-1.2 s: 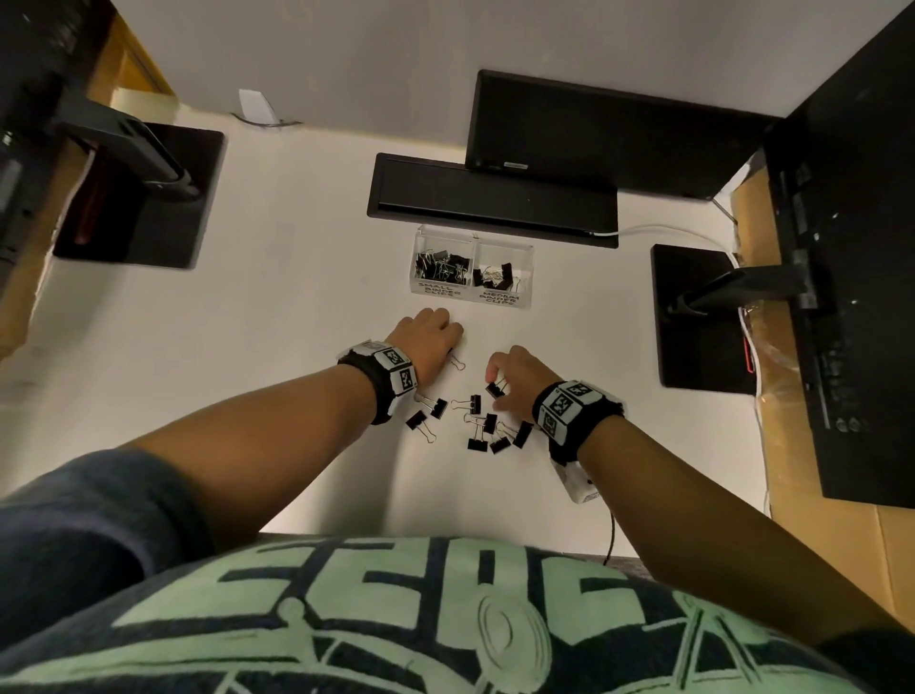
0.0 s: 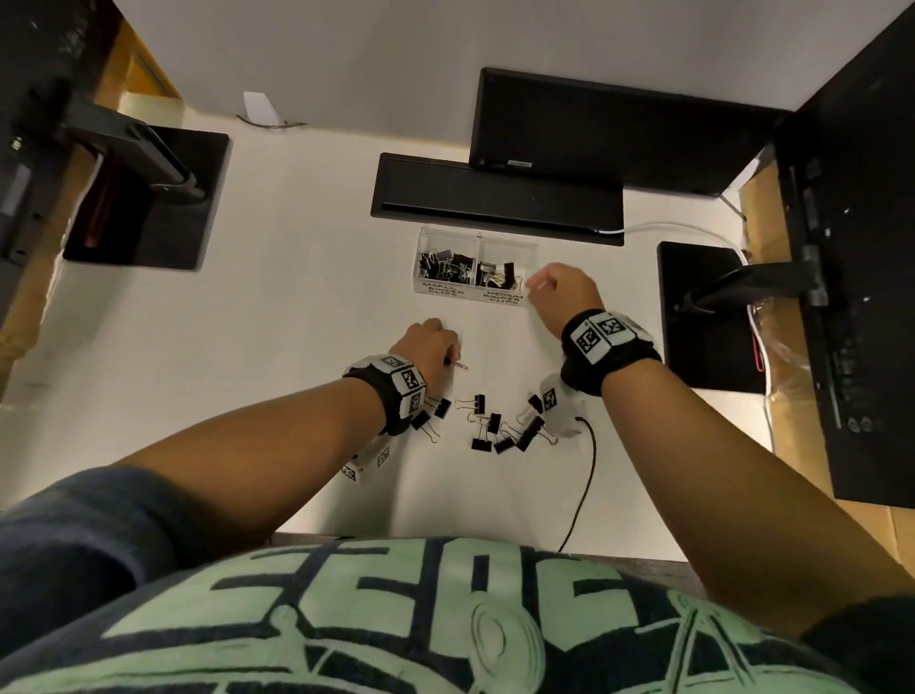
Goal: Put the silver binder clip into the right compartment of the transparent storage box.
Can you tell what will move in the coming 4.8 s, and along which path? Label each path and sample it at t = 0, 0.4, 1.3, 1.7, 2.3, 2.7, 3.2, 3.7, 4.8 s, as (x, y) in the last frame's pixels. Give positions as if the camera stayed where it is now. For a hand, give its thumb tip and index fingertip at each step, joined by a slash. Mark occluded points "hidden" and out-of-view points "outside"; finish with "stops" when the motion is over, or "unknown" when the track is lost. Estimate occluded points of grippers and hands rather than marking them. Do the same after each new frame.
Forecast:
black binder clip: (452, 361) (463, 343) hidden hidden hidden hidden hidden hidden hidden
black binder clip: (536, 405) (531, 400) (533, 379) (562, 389) (546, 416) (541, 406) (544, 314) (509, 259) hidden
black binder clip: (493, 424) (493, 424) (493, 424) (493, 424) (496, 420) (494, 412) (477, 400) (456, 373) hidden
black binder clip: (529, 434) (529, 434) (529, 434) (529, 434) (528, 435) (522, 426) (522, 426) (522, 426) (523, 398)
left hand: (441, 361)/(452, 360) (455, 343)/(466, 346) (506, 326)/(518, 316) (471, 403)/(487, 394) (485, 396)/(502, 395) (500, 422)/(490, 393) (480, 408)/(475, 381) (447, 369)/(454, 361) (493, 349)/(504, 337)
right hand: (540, 287)/(529, 285) (536, 401)/(521, 387) (533, 385)/(532, 372) (568, 390)/(542, 380) (536, 435)/(532, 419) (542, 408)/(549, 408) (547, 301)/(540, 303) (517, 264)/(499, 247) (528, 404)/(515, 394)

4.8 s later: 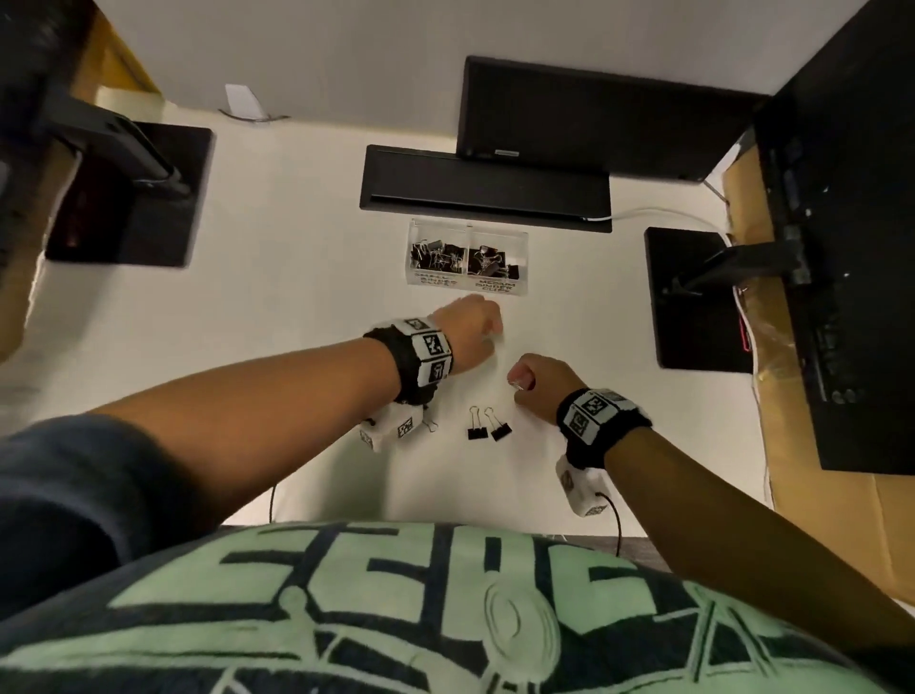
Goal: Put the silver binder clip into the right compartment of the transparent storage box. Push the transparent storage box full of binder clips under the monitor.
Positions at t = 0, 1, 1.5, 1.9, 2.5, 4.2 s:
black binder clip: (500, 431) (474, 417) (505, 261) (484, 257) hidden hidden
black binder clip: hidden (436, 380) (412, 384) (409, 380) (404, 376) hidden
left hand: (488, 336)/(498, 324) (441, 386)/(442, 374) (401, 368)/(396, 369) (398, 387)/(413, 362) (399, 378)/(396, 368) (416, 240)/(408, 235)
right hand: (524, 390)/(511, 381) (466, 430)/(484, 417) (501, 261)/(498, 264) (485, 264)/(471, 252) (415, 425)/(417, 405) (522, 226)/(528, 235)

